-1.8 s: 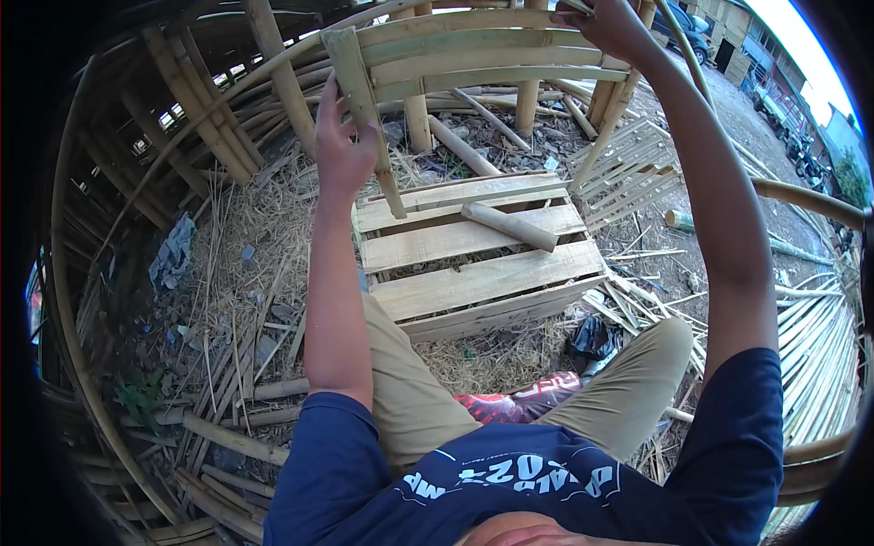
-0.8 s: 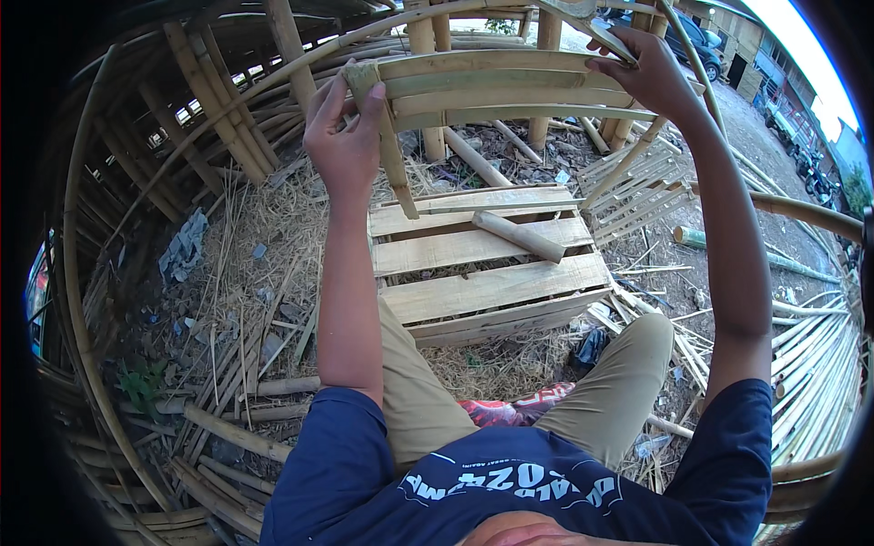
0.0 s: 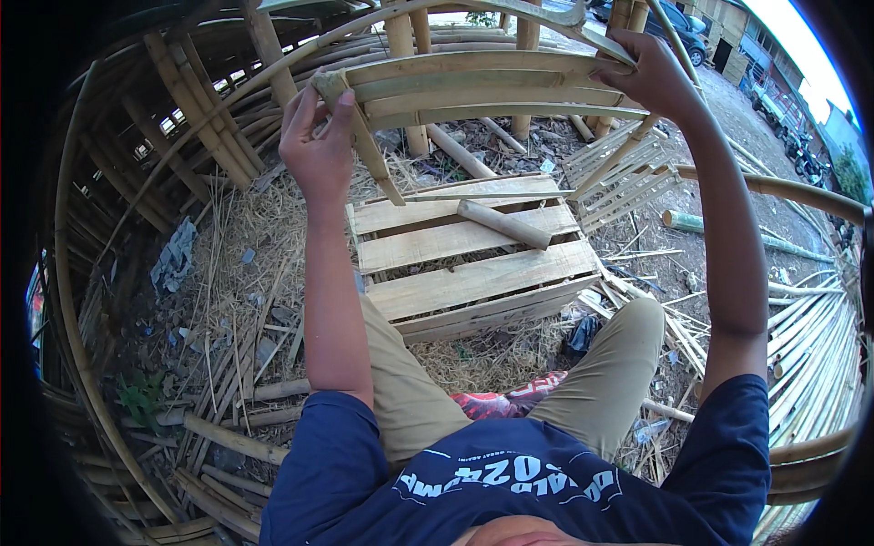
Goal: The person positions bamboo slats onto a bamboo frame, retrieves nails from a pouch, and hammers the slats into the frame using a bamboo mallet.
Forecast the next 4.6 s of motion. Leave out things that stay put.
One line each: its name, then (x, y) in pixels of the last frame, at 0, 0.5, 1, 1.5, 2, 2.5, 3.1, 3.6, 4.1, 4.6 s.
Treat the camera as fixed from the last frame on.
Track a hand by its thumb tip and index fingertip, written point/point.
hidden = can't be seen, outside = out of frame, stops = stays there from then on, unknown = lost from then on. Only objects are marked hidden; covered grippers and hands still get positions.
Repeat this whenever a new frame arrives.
slatted bamboo frame: (489, 109) (488, 131) (498, 179) (508, 270) (500, 297) (492, 296) (492, 294) (482, 296) (480, 307) (492, 300)
flat bamboo slat: (471, 3) (440, 74) (457, 150) (487, 281) (499, 349) (496, 346) (601, 204) (615, 215) (613, 215) (604, 243)
left hand: (354, 93)/(329, 74) (346, 143)/(325, 111) (345, 182)/(368, 193) (383, 229)/(394, 231) (399, 257)/(410, 253) (401, 251)/(408, 246) (397, 243)/(398, 229) (379, 251)/(380, 239) (378, 262)/(375, 251) (384, 265)/(380, 254)
right hand: (593, 70)/(600, 46) (587, 108)/(600, 89) (622, 179)/(625, 166) (590, 320)/(596, 300) (572, 352)/(577, 339) (569, 355)/(578, 337) (607, 244)/(624, 264) (601, 232)/(599, 231) (591, 233)/(594, 234) (589, 263)/(592, 265)

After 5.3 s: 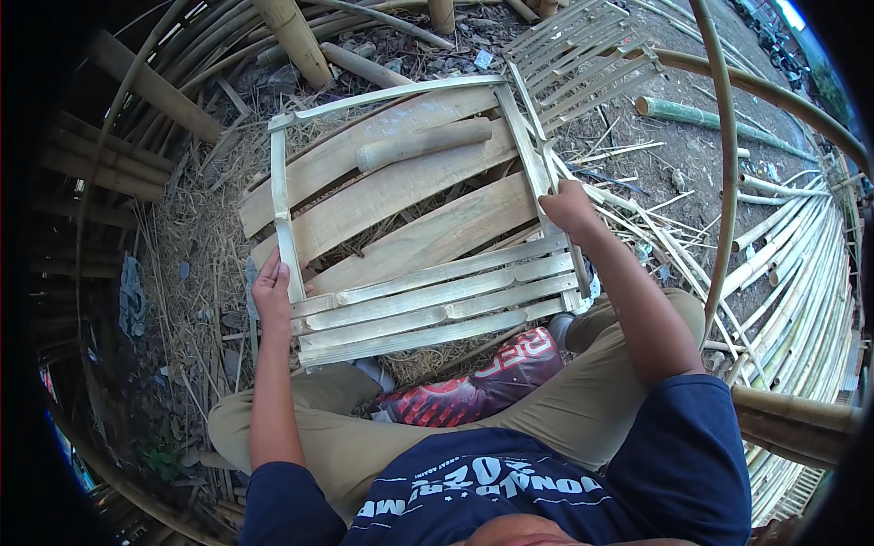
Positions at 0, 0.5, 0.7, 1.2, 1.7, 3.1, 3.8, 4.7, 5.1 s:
slatted bamboo frame: (427, 268) (411, 253) (408, 256) (412, 253) (407, 245) (393, 247) (401, 241) stops
flat bamboo slat: (549, 164) (533, 144) (535, 142) (537, 142) (552, 126) (438, 184) (399, 228) (398, 219) (398, 219)
left hand: (285, 262)/(281, 245) (274, 258)/(266, 241) (276, 260)/(267, 241) (288, 270)/(278, 248) (280, 261)/(270, 242) (256, 234)/(253, 218) (283, 280)/(281, 266) (277, 270)/(270, 258) (272, 269)/(264, 257)
right hand: (546, 202)/(551, 195) (522, 178)/(527, 179) (521, 176)/(527, 178) (526, 172)/(537, 170) (526, 154)/(525, 156) (502, 179)/(496, 163) (448, 223)/(436, 198) (522, 172)/(533, 170) (516, 174)/(538, 182)

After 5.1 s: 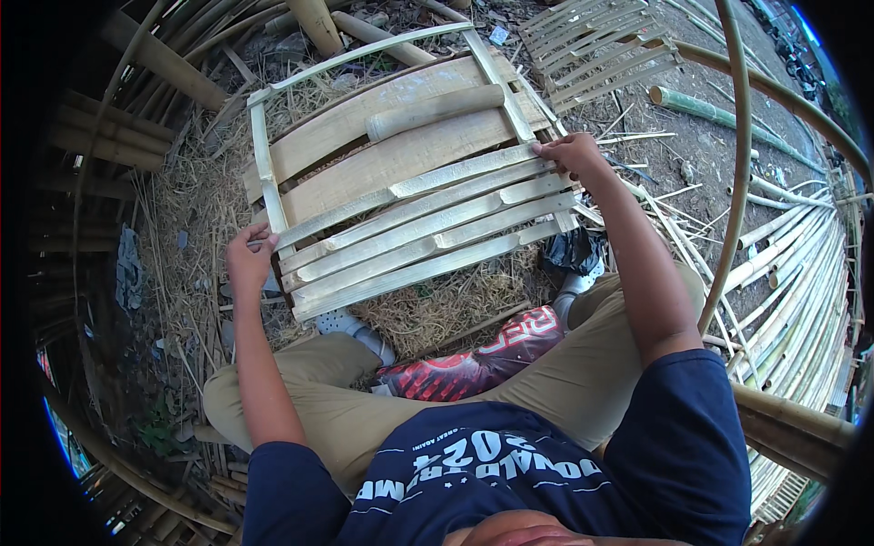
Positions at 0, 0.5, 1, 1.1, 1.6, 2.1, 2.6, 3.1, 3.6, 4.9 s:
flat bamboo slat: (406, 188) (401, 186) (401, 188) (403, 186) (400, 190) (398, 193) (399, 189) (395, 176) (394, 166) (399, 190)
left hand: (272, 238)/(264, 226) (272, 233)/(274, 237) (279, 232)/(281, 236) (282, 232)/(285, 236) (277, 233)/(270, 242) (278, 239)/(277, 255) (272, 239)/(271, 247) (268, 223)/(263, 228) (268, 217)/(264, 221) (272, 237)/(268, 238)
right hand: (529, 149)/(551, 160) (521, 147)/(542, 161) (520, 140)/(541, 158) (523, 141)/(543, 157) (523, 142)/(540, 155) (521, 143)/(540, 156) (531, 147)/(540, 146) (531, 134)/(536, 131) (523, 124)/(528, 121) (533, 149)/(543, 146)

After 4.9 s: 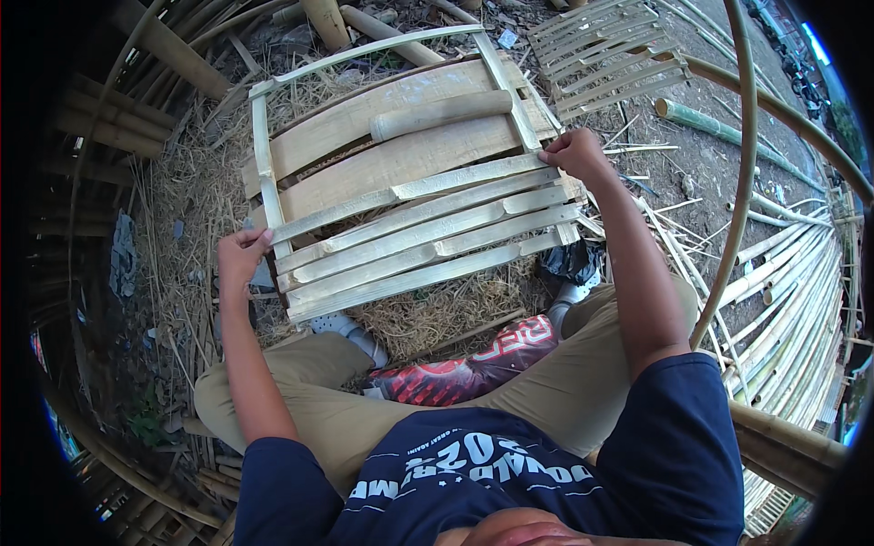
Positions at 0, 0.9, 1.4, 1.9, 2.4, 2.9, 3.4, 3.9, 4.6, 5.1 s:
flat bamboo slat: (403, 192) (400, 184) (371, 154) (107, 161) (254, 202) (365, 177) (410, 185) (406, 198) stops
left hand: (271, 232)/(267, 233) (275, 242)/(265, 236) (344, 196)/(341, 135) (140, 166)/(135, 159) (221, 191)/(224, 187) (234, 218)/(241, 219) (272, 223)/(275, 239) (275, 246)/(270, 256) (266, 238)/(265, 247) (270, 237)/(267, 241)
right hand: (540, 158)/(550, 155) (546, 140)/(553, 138) (546, 89)/(544, 87) (516, 114)/(509, 104) (465, 155)/(452, 159) (534, 139)/(531, 142) (546, 151)/(549, 148) (541, 161)/(550, 168) (542, 168)/(558, 175) (535, 168)/(551, 176)

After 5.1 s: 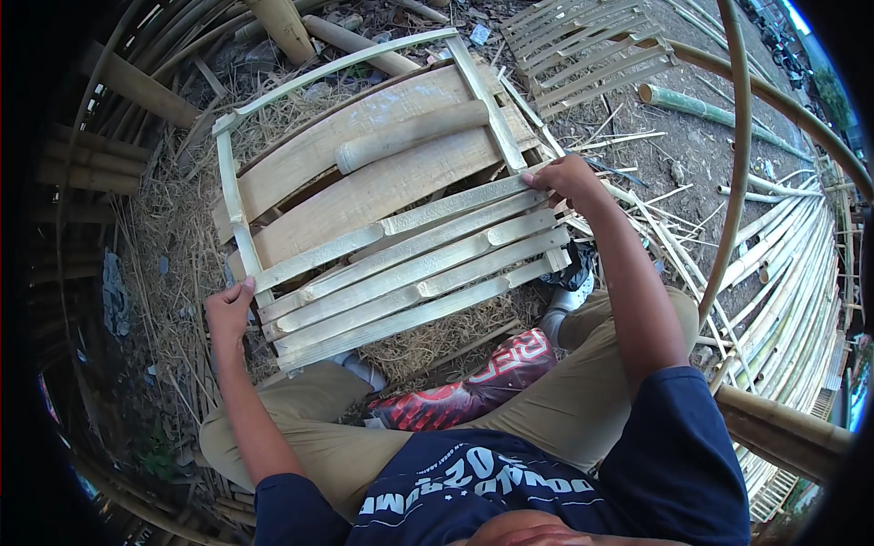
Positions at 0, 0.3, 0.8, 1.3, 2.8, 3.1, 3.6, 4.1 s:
slatted bamboo frame: (396, 253) (396, 253) (406, 257) (389, 259) (445, 252) stops
flat bamboo slat: (385, 228) (387, 227) (389, 227) (365, 232) (382, 239) (379, 240) (367, 241) (369, 230)
left hand: (252, 279)/(250, 281) (254, 274)/(254, 284) (357, 313)/(335, 245) (348, 337)/(362, 255) (464, 229)/(481, 204) (458, 219)/(486, 204) (450, 210)/(475, 204) (521, 183)/(569, 159)
right hand: (520, 181)/(538, 187) (520, 180)/(539, 187) (531, 171)/(543, 196) (512, 218)/(521, 234) (568, 240)/(571, 240) (562, 241)/(569, 241) (584, 219)/(586, 220) (729, 238)/(721, 230)

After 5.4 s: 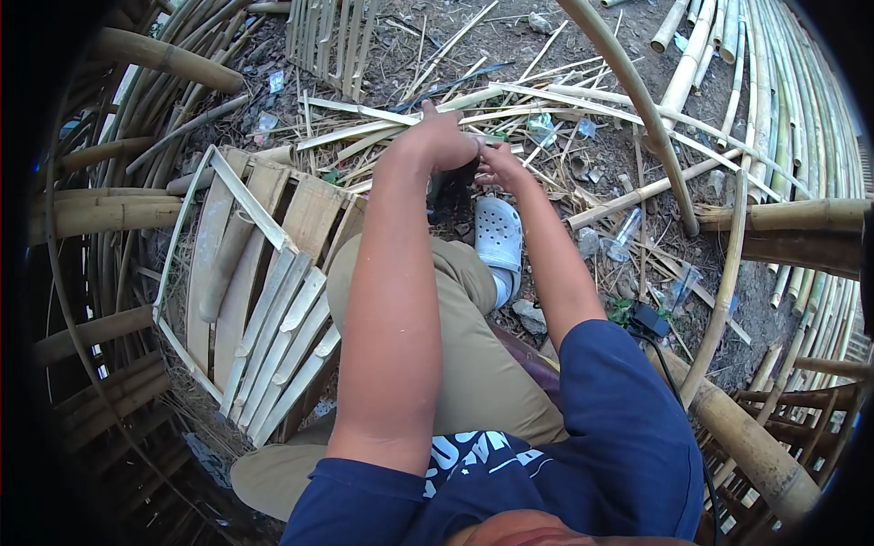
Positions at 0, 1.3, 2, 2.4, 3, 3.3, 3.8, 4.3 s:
black plastic pouch: (455, 180) (577, 193) (564, 173) (558, 185) (561, 205) (560, 202) (571, 188) (566, 220)
left hand: (492, 141)/(463, 114) (502, 187)/(525, 183) (510, 203)/(538, 141) (507, 211)/(554, 150) (520, 215)/(573, 163) (505, 212)/(548, 157) (517, 193)/(547, 154) (517, 210)/(545, 185)
right hand: (473, 141)/(486, 147) (601, 197)/(586, 212) (542, 186)/(545, 187) (514, 201)/(540, 177) (536, 199)/(553, 192) (540, 208)/(553, 203) (563, 180)/(569, 181) (552, 216)/(550, 218)

